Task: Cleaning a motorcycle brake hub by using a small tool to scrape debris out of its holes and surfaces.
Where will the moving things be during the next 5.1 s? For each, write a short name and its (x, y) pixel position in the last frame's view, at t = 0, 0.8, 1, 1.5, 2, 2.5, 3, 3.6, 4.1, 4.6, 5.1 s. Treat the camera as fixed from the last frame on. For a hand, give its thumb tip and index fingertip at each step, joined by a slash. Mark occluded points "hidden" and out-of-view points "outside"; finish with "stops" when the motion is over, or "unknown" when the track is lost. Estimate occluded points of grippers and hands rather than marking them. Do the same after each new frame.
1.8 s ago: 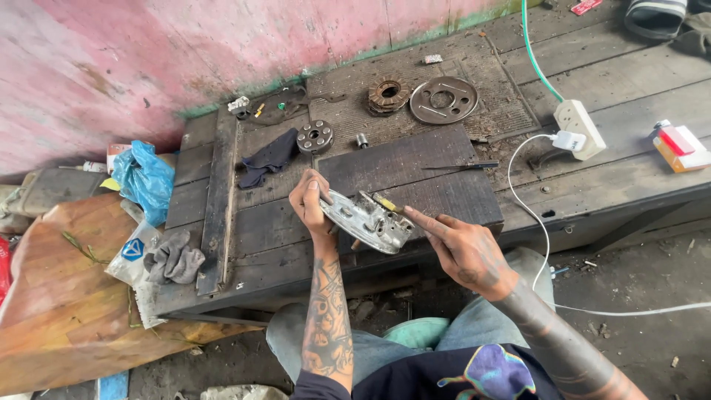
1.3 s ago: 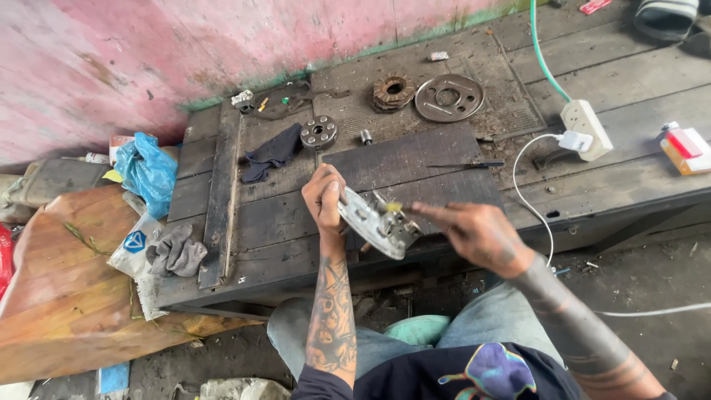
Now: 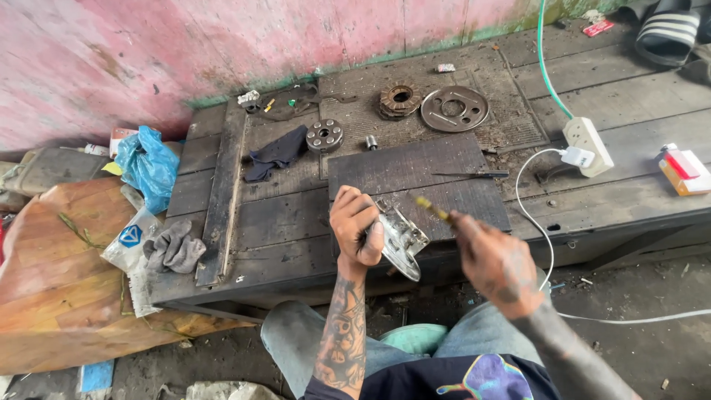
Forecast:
silver round brake hub plate: (393, 242) (397, 237) (399, 237) (394, 235) (379, 216) (381, 214) (370, 213) (364, 216) (369, 218) stops
small yellow-handled wire brush: (441, 214) (427, 242) (402, 226) (412, 228) (419, 218) (419, 219) (432, 243) (430, 241) (470, 203) (473, 196) (460, 200)
left hand: (385, 223)/(374, 232) (385, 219)/(381, 222) (392, 218)/(382, 228) (372, 209)/(370, 226) (336, 168)/(346, 194) (337, 167)/(347, 195) (316, 170)/(333, 198) (313, 177)/(325, 202) (317, 180)/(329, 205) stops
right hand: (459, 237)/(451, 223) (451, 265)/(447, 251) (424, 256)/(419, 242) (436, 248)/(440, 247) (431, 229)/(427, 225) (430, 234)/(426, 227) (442, 260)/(439, 252) (443, 253)/(441, 250) (464, 215)/(467, 204) (459, 202)/(476, 199) (446, 200)/(461, 202)

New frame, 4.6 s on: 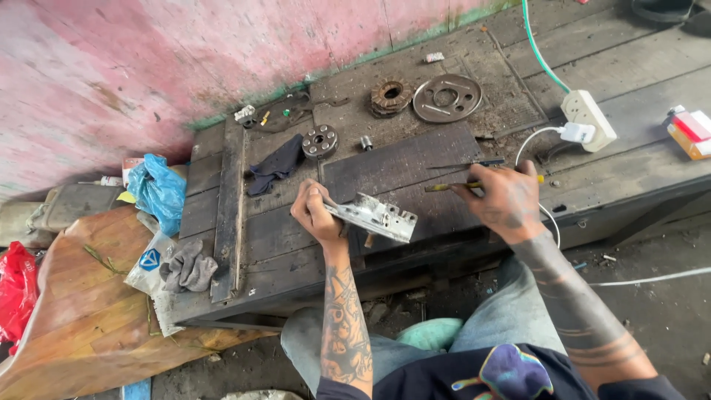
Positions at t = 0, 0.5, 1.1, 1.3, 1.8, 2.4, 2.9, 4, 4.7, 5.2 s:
silver round brake hub plate: (372, 218) (370, 217) (368, 219) (369, 220) (376, 218) (389, 216) (393, 212) (389, 207) (383, 208) (384, 209)
small yellow-handled wire brush: (471, 184) (459, 190) (440, 213) (462, 184) (474, 207) (471, 204) (466, 161) (462, 127) (443, 158) (452, 151)
left hand: (316, 186)/(332, 210) (312, 185)/(329, 210) (308, 196)/(327, 218) (305, 205)/(325, 227) (348, 241)/(360, 232) (417, 257)/(388, 235) (407, 206)/(362, 180) (395, 203)/(387, 184) (408, 198)/(394, 185) (409, 198)/(393, 185)
right hand: (458, 192)/(475, 186) (445, 191)/(460, 192) (428, 218)/(439, 216) (448, 187)/(466, 187) (460, 206)/(473, 210) (475, 216)/(471, 197) (472, 171)/(459, 150) (444, 141)/(456, 127) (427, 168)/(441, 161) (434, 161)/(450, 155)

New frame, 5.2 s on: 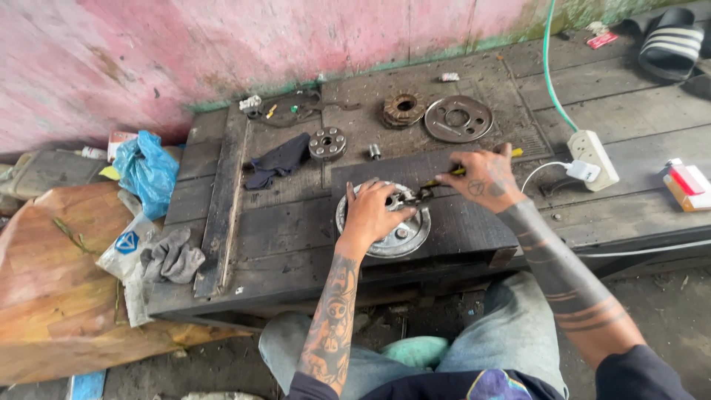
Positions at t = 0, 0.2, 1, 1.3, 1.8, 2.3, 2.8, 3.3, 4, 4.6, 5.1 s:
small yellow-handled wire brush: (460, 171) (455, 176) (456, 173) (447, 181) (438, 179) (439, 181) (436, 179) (439, 169) (427, 175) (423, 177) (426, 170)
right hand: (441, 178)/(456, 175) (439, 181)/(454, 178) (441, 178)/(452, 175) (429, 184)/(438, 182) (417, 183)/(428, 180) (421, 185)/(431, 178) (421, 185)/(431, 180) (421, 179)/(431, 169) (410, 191)/(419, 178) (406, 189)/(417, 181) (411, 179)/(424, 169)

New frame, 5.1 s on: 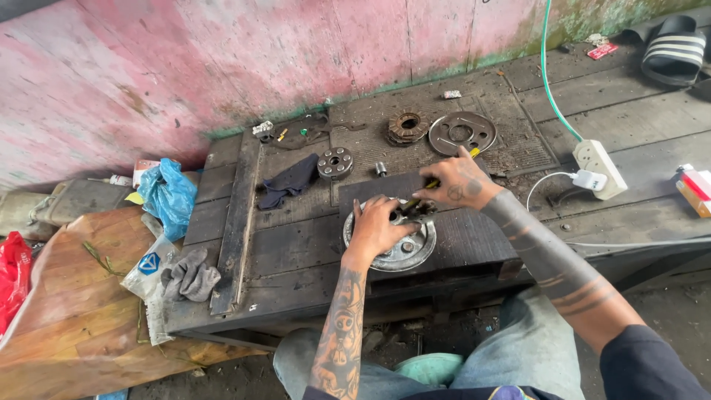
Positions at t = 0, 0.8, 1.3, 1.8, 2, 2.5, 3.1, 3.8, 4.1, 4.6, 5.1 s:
small yellow-handled wire brush: (431, 186) (432, 181) (426, 193) (436, 187) (442, 185) (441, 175) (452, 186) (456, 215) (445, 220) (447, 213) (460, 201)
right hand: (417, 195)/(429, 184) (418, 195)/(424, 183) (413, 205)/(417, 193) (415, 201)/(429, 193) (423, 195)/(433, 191) (426, 192)/(433, 169) (433, 191)/(449, 190) (437, 221)/(449, 213) (425, 226)/(438, 219) (428, 218)/(439, 212) (443, 207)/(460, 205)

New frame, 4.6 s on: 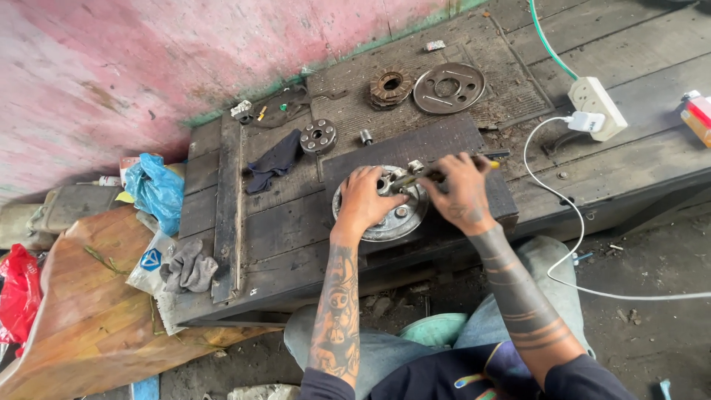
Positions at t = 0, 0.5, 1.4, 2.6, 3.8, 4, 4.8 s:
silver round brake hub plate: (380, 204) (384, 203) (397, 217) (395, 179) (416, 193) (409, 195) (407, 208)
small yellow-handled wire brush: (437, 174) (450, 160) (459, 213) (432, 170) (486, 222) (478, 199) (461, 204)
left hand: (405, 200)/(386, 177) (406, 192)/(383, 175) (409, 210)/(376, 194) (366, 214)/(351, 191) (375, 155)/(388, 141) (372, 148)/(383, 143) (388, 157)/(385, 147)
right hand: (418, 182)/(429, 174) (433, 168)/(450, 164) (454, 226)/(450, 225) (435, 180)/(436, 172) (461, 216)/(465, 212) (460, 208)/(461, 207) (467, 218)/(465, 203)

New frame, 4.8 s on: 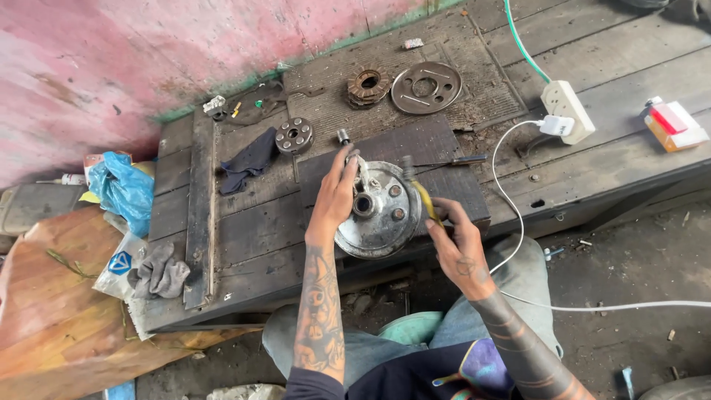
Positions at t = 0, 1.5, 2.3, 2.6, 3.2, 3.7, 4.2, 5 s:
small yellow-handled wire brush: (428, 203) (370, 177) (370, 171) (366, 170) (369, 172) (374, 173) (383, 190) (381, 185)
left hand: (353, 158)/(352, 147) (358, 191)/(338, 160) (353, 183)/(333, 156) (353, 182)/(329, 156) (357, 184)/(333, 157) (357, 180)/(337, 153) stops
right hand: (434, 218)/(432, 202) (382, 201)/(375, 184) (382, 189)/(376, 178) (379, 187)/(375, 175) (381, 191)/(374, 173) (397, 199)/(385, 176) (410, 221)/(395, 196) (407, 213)/(392, 190)

